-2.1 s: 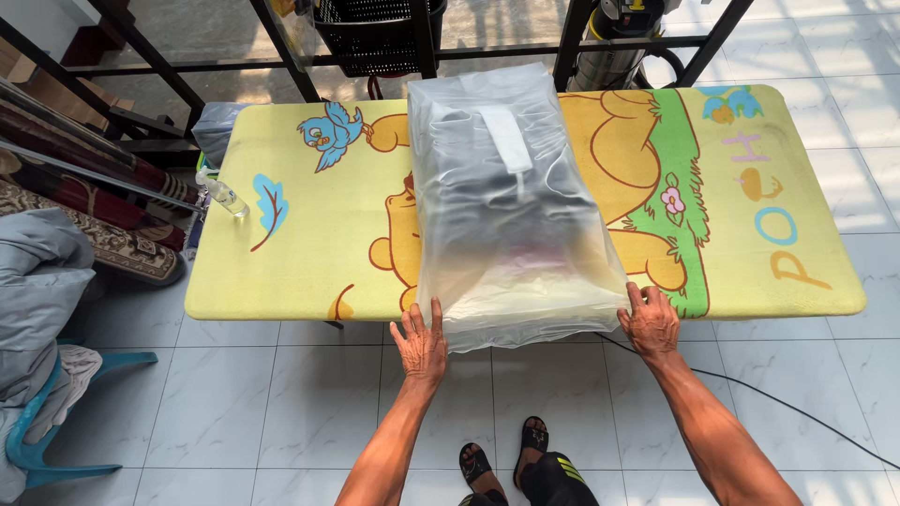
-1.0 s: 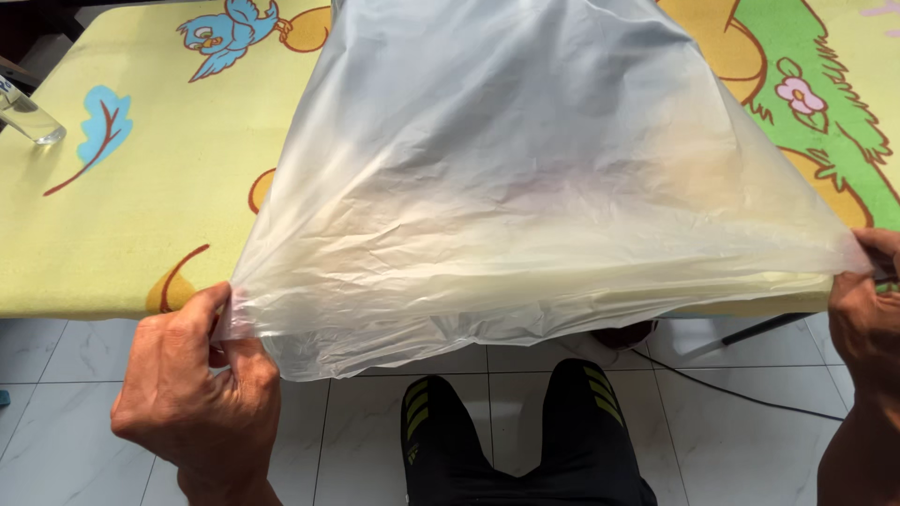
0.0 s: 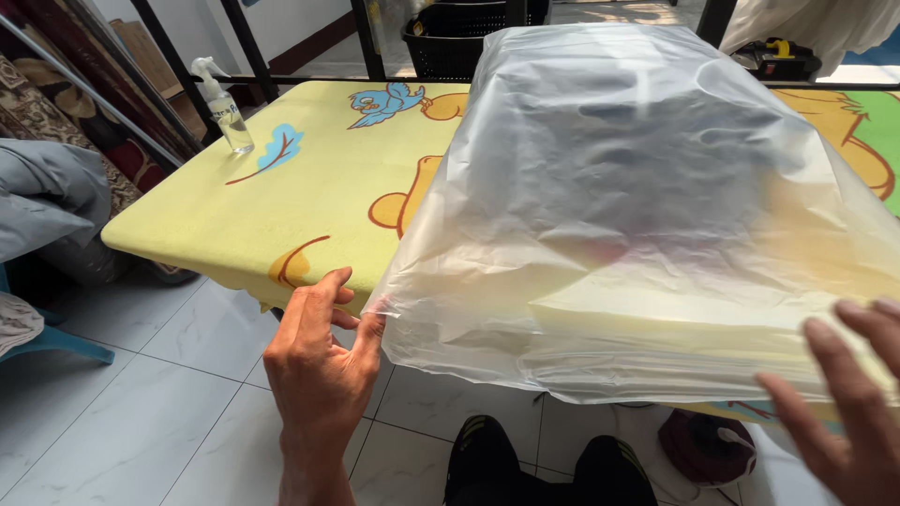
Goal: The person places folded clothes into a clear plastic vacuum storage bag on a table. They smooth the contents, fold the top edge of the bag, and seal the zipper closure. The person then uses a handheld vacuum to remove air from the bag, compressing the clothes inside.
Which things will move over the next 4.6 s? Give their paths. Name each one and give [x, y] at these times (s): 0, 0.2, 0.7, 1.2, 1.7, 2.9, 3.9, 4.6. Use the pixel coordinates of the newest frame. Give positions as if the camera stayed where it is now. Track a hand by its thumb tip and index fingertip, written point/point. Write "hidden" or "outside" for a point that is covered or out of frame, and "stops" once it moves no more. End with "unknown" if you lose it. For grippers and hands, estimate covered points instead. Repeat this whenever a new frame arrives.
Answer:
translucent plastic bag with folded clothes: [626, 211] [623, 187] [613, 175] [638, 162] [629, 148] [619, 216] [618, 201] [634, 228]
left hand: [370, 317]/[347, 280] [364, 293]/[343, 272] [448, 344]/[363, 319] [439, 389]/[431, 379] [439, 380]/[425, 421] outside outside outside
right hand: [692, 401]/[714, 351] [465, 357]/[454, 315] [472, 249]/[441, 238] [459, 210]/[427, 209] [418, 222]/[437, 226] [857, 425]/[865, 435] [862, 434]/[875, 422] [853, 425]/[871, 418]

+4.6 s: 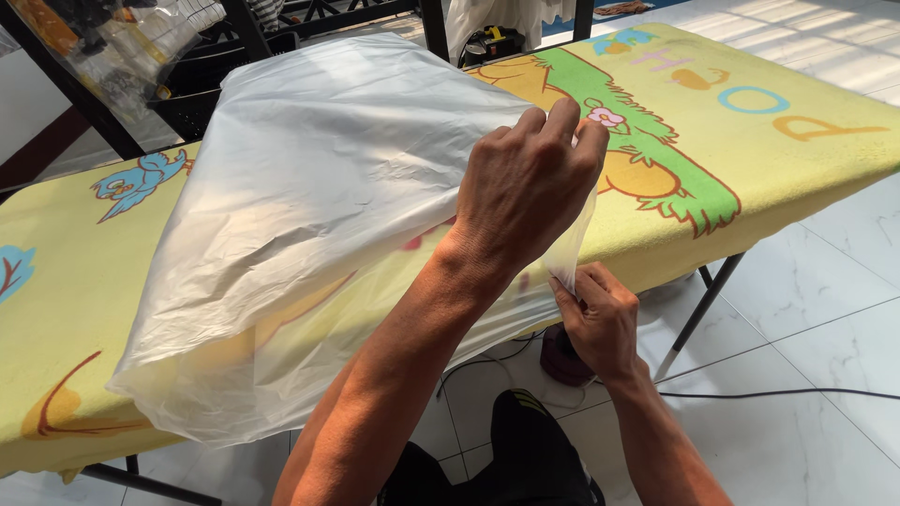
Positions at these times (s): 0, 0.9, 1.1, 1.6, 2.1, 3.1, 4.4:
translucent plastic bag with folded clothes: [345, 204] [320, 202] [313, 206] [283, 221] [274, 219] [257, 234] [176, 269]
left hand: [581, 139]/[572, 136] [589, 141]/[564, 163] [588, 146]/[565, 161] [519, 229]/[515, 191] [163, 404]/[39, 397] [141, 422]/[123, 413] [203, 364]/[167, 352]
right hand: [555, 281]/[561, 271] [558, 279]/[563, 245] [563, 289]/[573, 247] [584, 293]/[633, 249] [548, 221]/[560, 217] [154, 263]/[117, 256] [273, 309]/[223, 297]

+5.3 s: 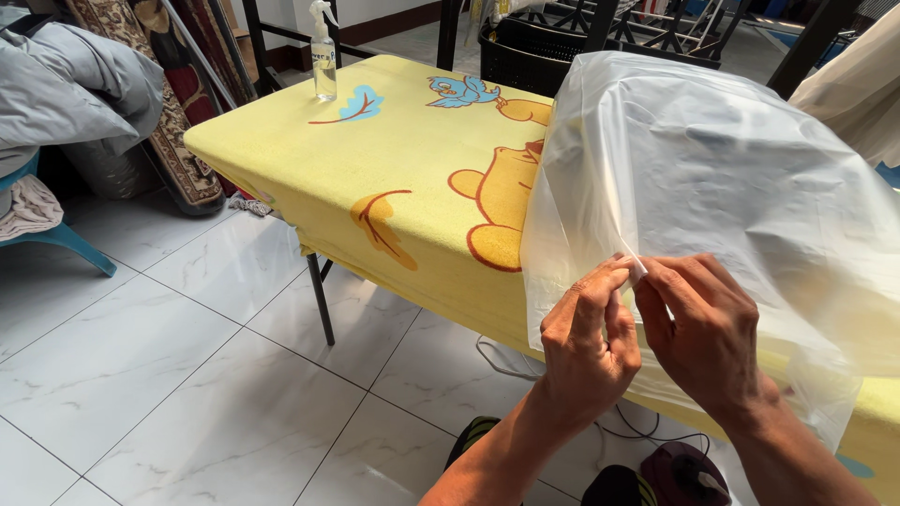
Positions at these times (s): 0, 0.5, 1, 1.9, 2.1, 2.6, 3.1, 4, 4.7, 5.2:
translucent plastic bag with folded clothes: [696, 218] [700, 221] [699, 219] [698, 219] [702, 221] [698, 219] [690, 201] [686, 199] [657, 212] [655, 207]
left hand: [614, 294]/[622, 268] [613, 291]/[616, 264] [603, 303]/[598, 270] [548, 315]/[548, 325] [540, 300]/[551, 319] [547, 297]/[548, 306] [524, 294]/[524, 298] [517, 349]/[509, 359] [541, 309]/[542, 320] [534, 315]/[527, 329]
right hand: [640, 277]/[637, 257] [632, 280]/[644, 255] [632, 283]/[638, 267] [627, 284]/[630, 280] [633, 260]/[638, 259] [624, 257]/[627, 256] [592, 224]/[599, 232] [589, 223]/[593, 230] [597, 263]/[607, 253] [599, 259]/[607, 254]

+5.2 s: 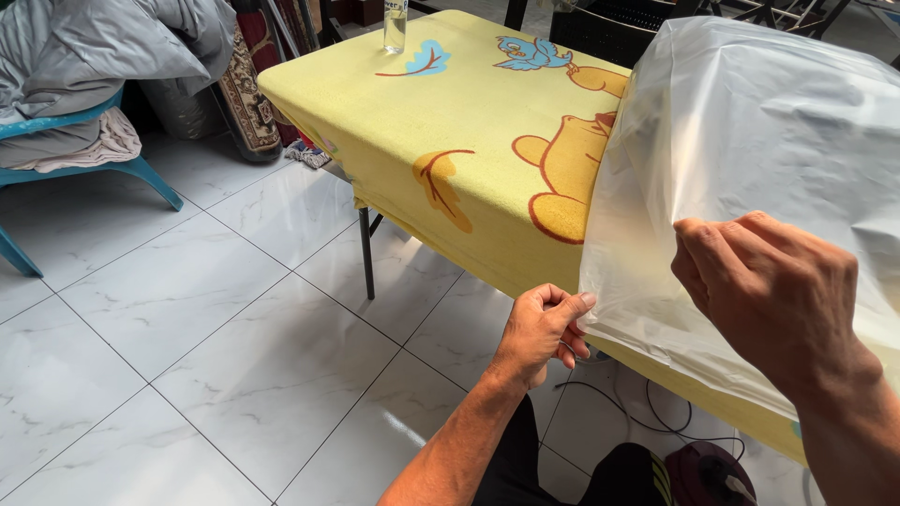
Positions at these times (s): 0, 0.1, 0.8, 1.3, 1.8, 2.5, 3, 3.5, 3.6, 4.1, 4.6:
translucent plastic bag with folded clothes: [759, 197] [761, 197] [774, 182] [773, 188] [795, 192] [805, 204] [800, 206] [802, 208] [799, 211] [796, 201] [773, 192]
left hand: [589, 300]/[578, 313] [591, 297]/[580, 313] [566, 309]/[563, 296] [558, 314]/[571, 306] [576, 313]/[574, 310] [595, 312]/[596, 311] [601, 281]/[595, 268] [604, 279]/[603, 261] [603, 277]/[603, 263] [582, 314]/[580, 295] [590, 307]/[583, 292]
right hand: [679, 247]/[691, 243] [670, 247]/[681, 244] [621, 225]/[640, 228] [611, 236]/[628, 234] [610, 254]/[627, 246] [609, 278]/[619, 272] [618, 272]/[633, 257] [614, 276]/[632, 263] [614, 276]/[633, 263] [635, 277]/[653, 267] [633, 278]/[650, 267]

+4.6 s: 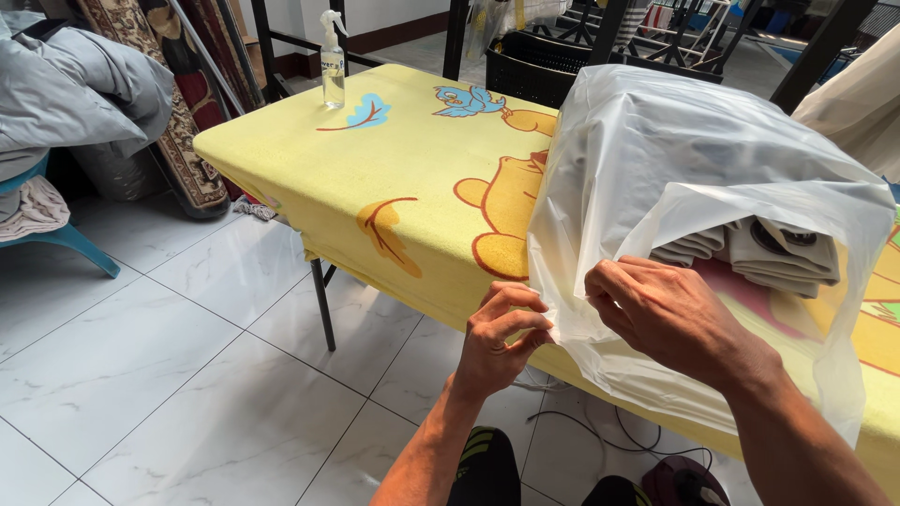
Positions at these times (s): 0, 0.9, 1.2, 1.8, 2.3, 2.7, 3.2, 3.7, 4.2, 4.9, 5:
translucent plastic bag with folded clothes: [707, 215] [726, 224] [729, 231] [731, 234] [733, 233] [740, 241] [727, 234] [730, 219] [745, 217] [780, 230] [763, 228]
left hand: [560, 336]/[551, 322] [572, 319]/[561, 309] [578, 308]/[570, 296] [572, 306]/[561, 299] [574, 305]/[561, 297] [572, 291]/[557, 287] [558, 285]/[555, 285] [549, 283]/[542, 277] [547, 277]/[536, 272] stops
right hand: [595, 304]/[609, 294] [587, 308]/[597, 300] [589, 309]/[595, 300] [608, 342]/[621, 318] [617, 325]/[635, 335] [620, 334]/[629, 330] [744, 353]/[760, 351] [803, 368]/[770, 332] [877, 350]/[882, 318] outside outside

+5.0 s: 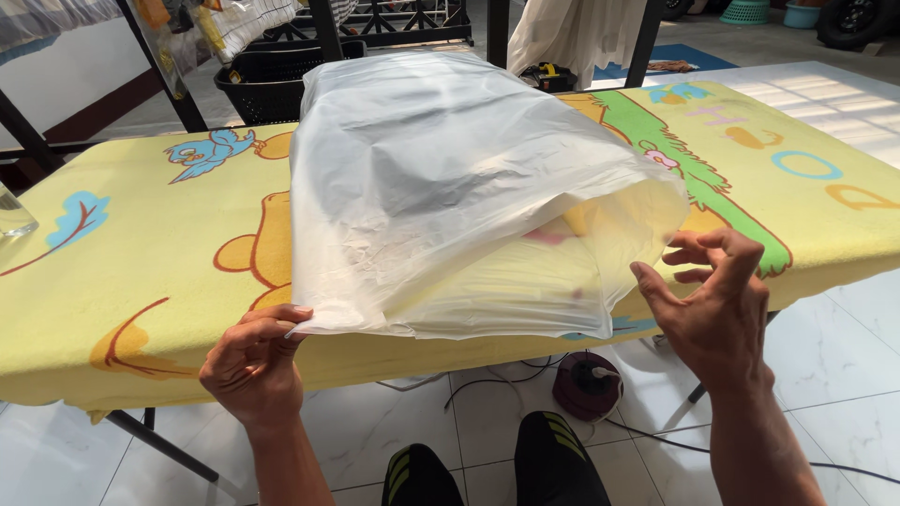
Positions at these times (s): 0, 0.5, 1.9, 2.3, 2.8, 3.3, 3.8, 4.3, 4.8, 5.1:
right hand: [637, 267]/[702, 239] [676, 279]/[705, 282] [677, 296]/[716, 288] [680, 258]/[720, 252] [700, 195]/[732, 182] [679, 219]/[745, 175] [641, 227]/[646, 209] [681, 266]/[697, 248] [611, 288]/[620, 280] [597, 299]/[612, 283]

